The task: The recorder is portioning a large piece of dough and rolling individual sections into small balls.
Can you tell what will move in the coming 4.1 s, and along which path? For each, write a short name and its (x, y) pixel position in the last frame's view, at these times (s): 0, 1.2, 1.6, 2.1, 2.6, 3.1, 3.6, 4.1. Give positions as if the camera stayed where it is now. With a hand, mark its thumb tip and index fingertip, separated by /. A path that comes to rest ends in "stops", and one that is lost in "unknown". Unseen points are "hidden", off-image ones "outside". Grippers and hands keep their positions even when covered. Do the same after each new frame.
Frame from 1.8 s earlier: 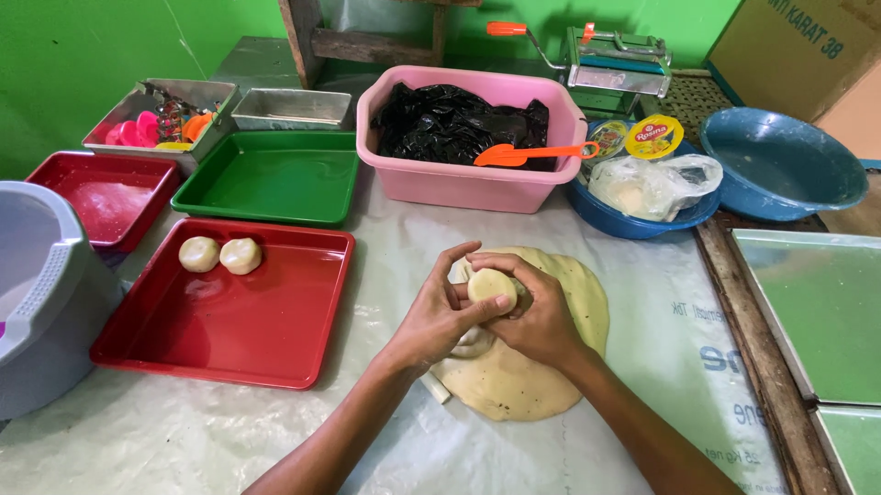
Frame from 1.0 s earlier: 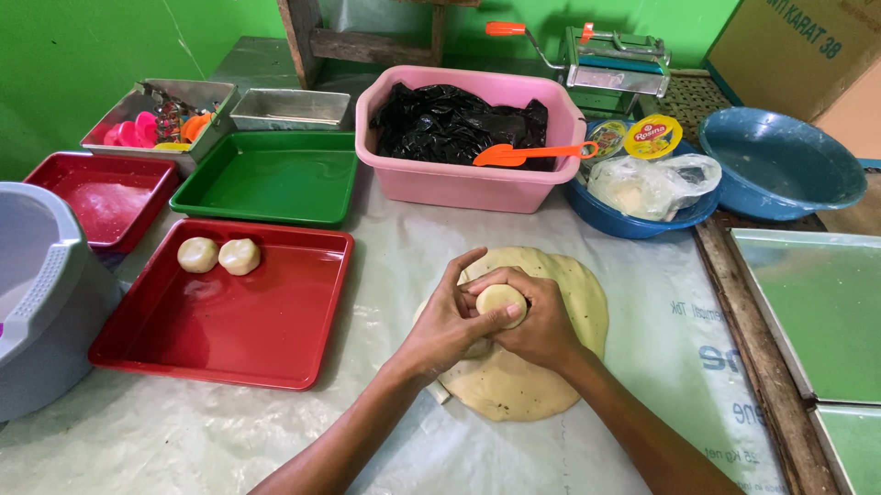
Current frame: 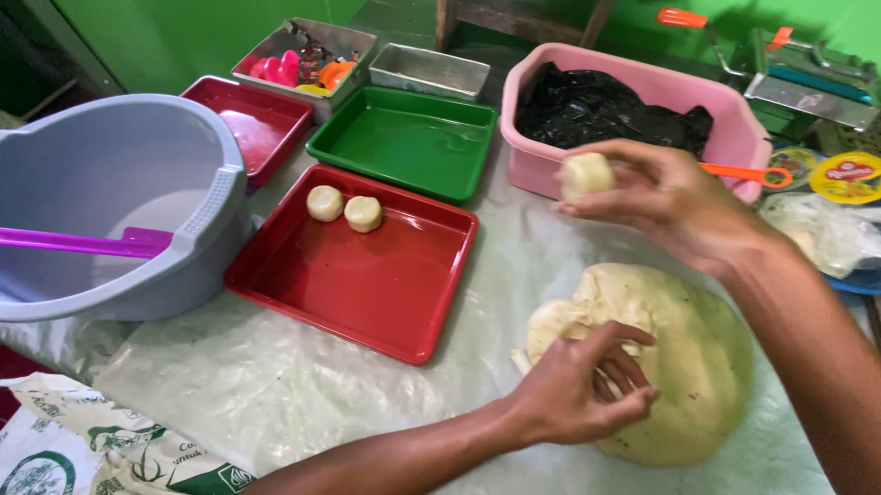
small dough ball: (585, 176) (417, 221) (440, 225) (492, 238) stops
left hand: (643, 397)/(645, 346) (643, 406)/(640, 400) (693, 418)/(647, 417) (649, 332)/(671, 312) (655, 345)/(635, 323) (660, 398)/(636, 326) (670, 383)/(635, 330) (653, 377)/(610, 330)
right hand: (585, 212)/(569, 163) (416, 236)/(429, 209) (459, 233)/(447, 199) (685, 290)/(676, 273) (677, 333)/(664, 322) (677, 325)/(664, 320) (682, 326)/(669, 316) (667, 330)/(664, 328)

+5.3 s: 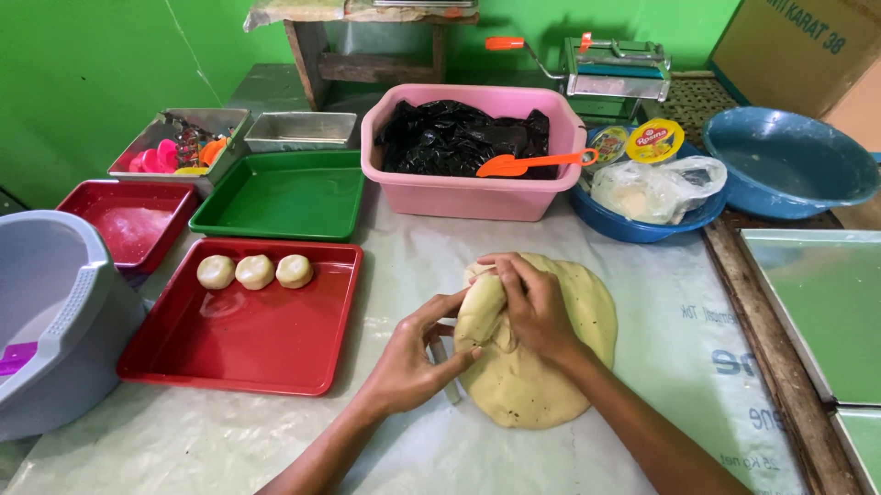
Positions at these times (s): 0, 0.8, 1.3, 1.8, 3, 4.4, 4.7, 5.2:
small piece of dough: hidden hidden hidden hidden hidden (540, 283) (598, 246) (548, 281)
knife with a white handle: (452, 392) (452, 392) (413, 391) hidden (369, 360) stops
left hand: (475, 359)/(481, 290) (494, 362)/(451, 326) (408, 397)/(415, 370) (459, 359)/(459, 283) (513, 330)/(498, 284) (512, 328)/(509, 298) stops
right hand: (503, 267)/(478, 266) (478, 306)/(484, 303) (485, 301)/(482, 302) (463, 287)/(478, 295) (496, 270)/(507, 292) (521, 304)/(534, 309) (581, 258)/(574, 238) (531, 236)/(525, 244)

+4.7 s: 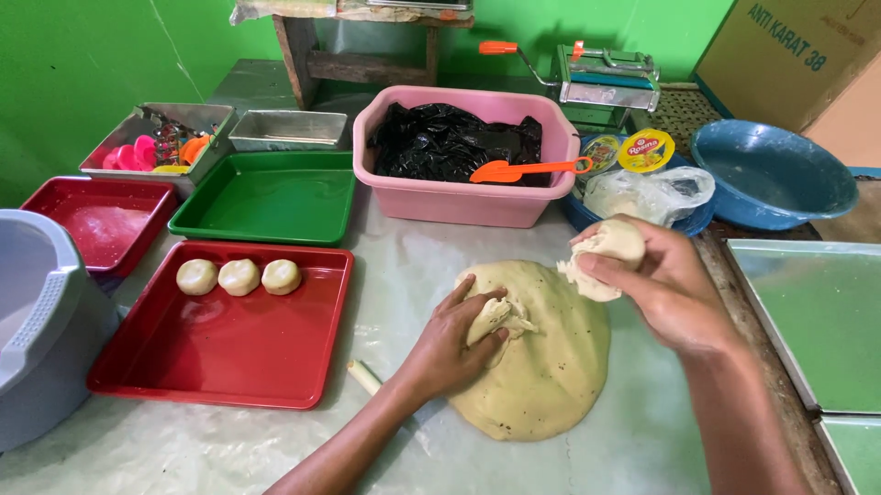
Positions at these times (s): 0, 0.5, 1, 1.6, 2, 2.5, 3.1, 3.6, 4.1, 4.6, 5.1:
small piece of dough: (604, 258) (550, 292) (544, 286) (527, 307) (561, 289) (546, 309) (446, 314) (410, 317) (424, 297) (423, 301) (444, 312)
left hand: (501, 337)/(503, 302) (508, 336)/(505, 305) (505, 334)/(504, 306) (503, 334)/(505, 314) (501, 335)/(505, 304) (514, 361)/(499, 288) (459, 297)/(452, 252) (400, 276)/(424, 265) (457, 298)/(438, 268) (447, 292)/(445, 273) (470, 303)/(478, 285)
right hand: (587, 270)/(579, 248) (533, 244)/(526, 252) (511, 267)/(525, 304) (500, 312)/(496, 301) (542, 274)/(530, 279) (546, 262)/(557, 306) (454, 327)/(440, 299) (500, 306)/(500, 288) (515, 333)/(518, 333) (545, 284)/(527, 271) (472, 333)/(473, 316)

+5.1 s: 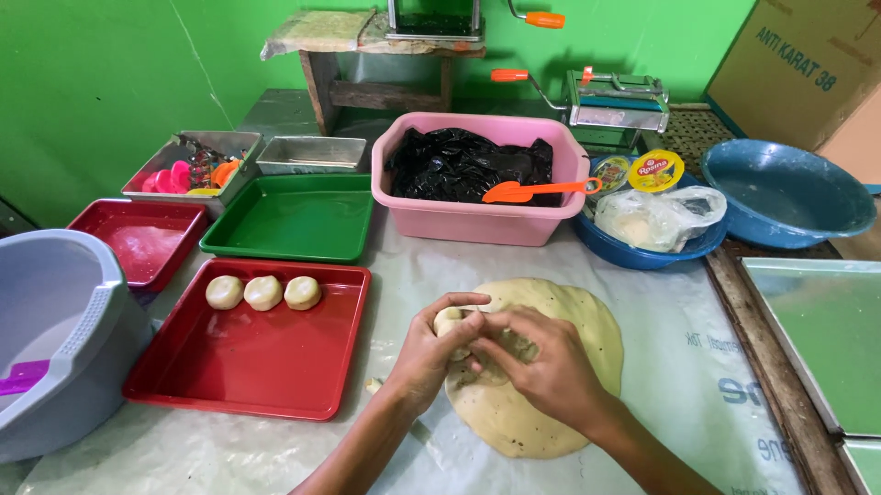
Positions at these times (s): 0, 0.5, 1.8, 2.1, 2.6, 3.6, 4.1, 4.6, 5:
small piece of dough: (453, 327) (445, 332) (489, 364) (557, 339) (523, 373) (469, 363) (504, 368) (562, 366) (470, 354)
left hand: (478, 319)/(486, 302) (470, 307)/(462, 344) (451, 309)/(521, 310) (460, 316)/(506, 301) (498, 353)/(517, 280) (421, 309)/(408, 234) (497, 357)/(486, 260) (581, 454)/(544, 308) (429, 317)/(414, 236)
right hand: (480, 348)/(481, 331) (506, 346)/(489, 303) (472, 346)/(475, 307) (516, 313)/(522, 325) (523, 357)/(513, 258) (458, 394)/(468, 302) (524, 338)/(481, 305) (598, 303)/(564, 230) (486, 398)/(472, 300)

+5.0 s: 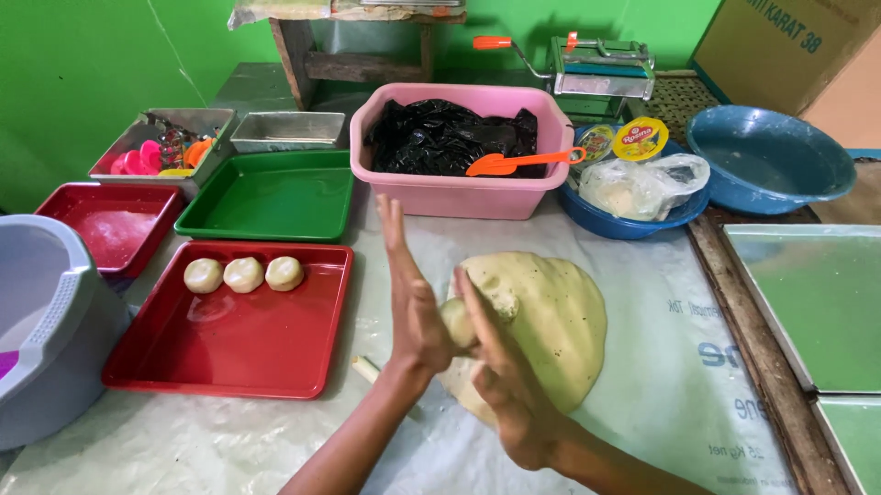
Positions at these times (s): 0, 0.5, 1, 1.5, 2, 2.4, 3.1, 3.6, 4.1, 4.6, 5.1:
small piece of dough: (458, 323) (512, 324) (531, 326) (454, 320) (497, 292) (450, 255) (443, 280) (439, 294) (447, 305) (434, 294) (447, 309)
left hand: (416, 285)/(399, 201) (494, 375)/(489, 246) (537, 396)/(512, 257) (409, 261)/(422, 208) (481, 255)/(489, 259) (464, 248)/(464, 240) (441, 249)/(461, 252) (445, 263)/(459, 271) (443, 280)/(476, 269) (427, 260)/(437, 299) (458, 266)/(445, 306)
right hand: (475, 368)/(461, 268) (524, 287)/(507, 233) (520, 374)/(534, 234) (450, 357)/(455, 278) (467, 310)/(489, 270) (482, 314)/(490, 244) (478, 309)/(470, 303) (490, 278)/(489, 260) (461, 305)/(465, 288) (479, 313)/(472, 292) (486, 295)/(474, 293)

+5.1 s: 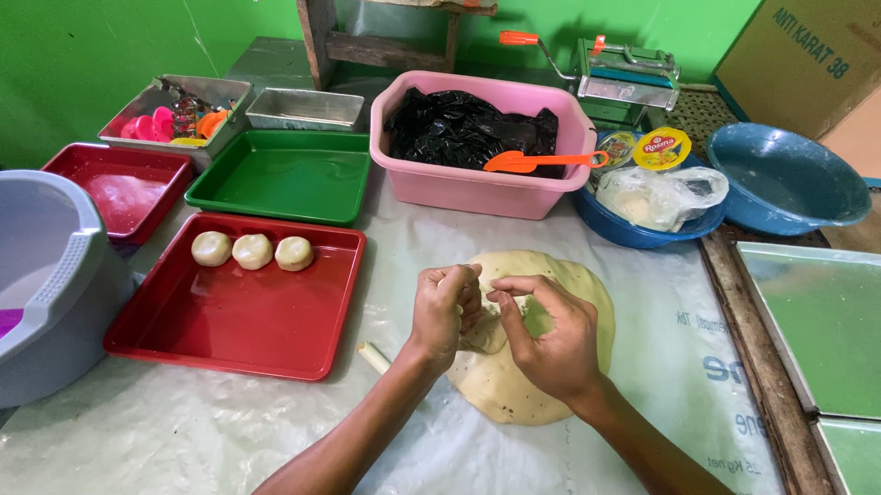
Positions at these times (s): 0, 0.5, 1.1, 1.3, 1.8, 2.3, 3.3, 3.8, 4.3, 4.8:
small piece of dough: (461, 304) (453, 285) (469, 285) (460, 282) (466, 301) (473, 299) (511, 328) (593, 307) (556, 295) (540, 309)
left hand: (475, 263)/(459, 302) (486, 254)/(472, 296) (502, 264)/(492, 298) (486, 252)/(481, 297) (464, 246)/(469, 297) (483, 273)/(467, 314) (445, 250)/(522, 278) (469, 253)/(517, 274) (479, 266)/(506, 266) (480, 270)/(497, 263)
right hand: (504, 292)/(493, 289) (511, 289)/(498, 285) (511, 289)/(498, 285) (512, 288)/(500, 283) (510, 289)/(498, 287) (506, 290)/(496, 288) (488, 319)/(486, 271) (566, 269)/(555, 305) (515, 274)/(515, 255) (501, 290)/(518, 326)

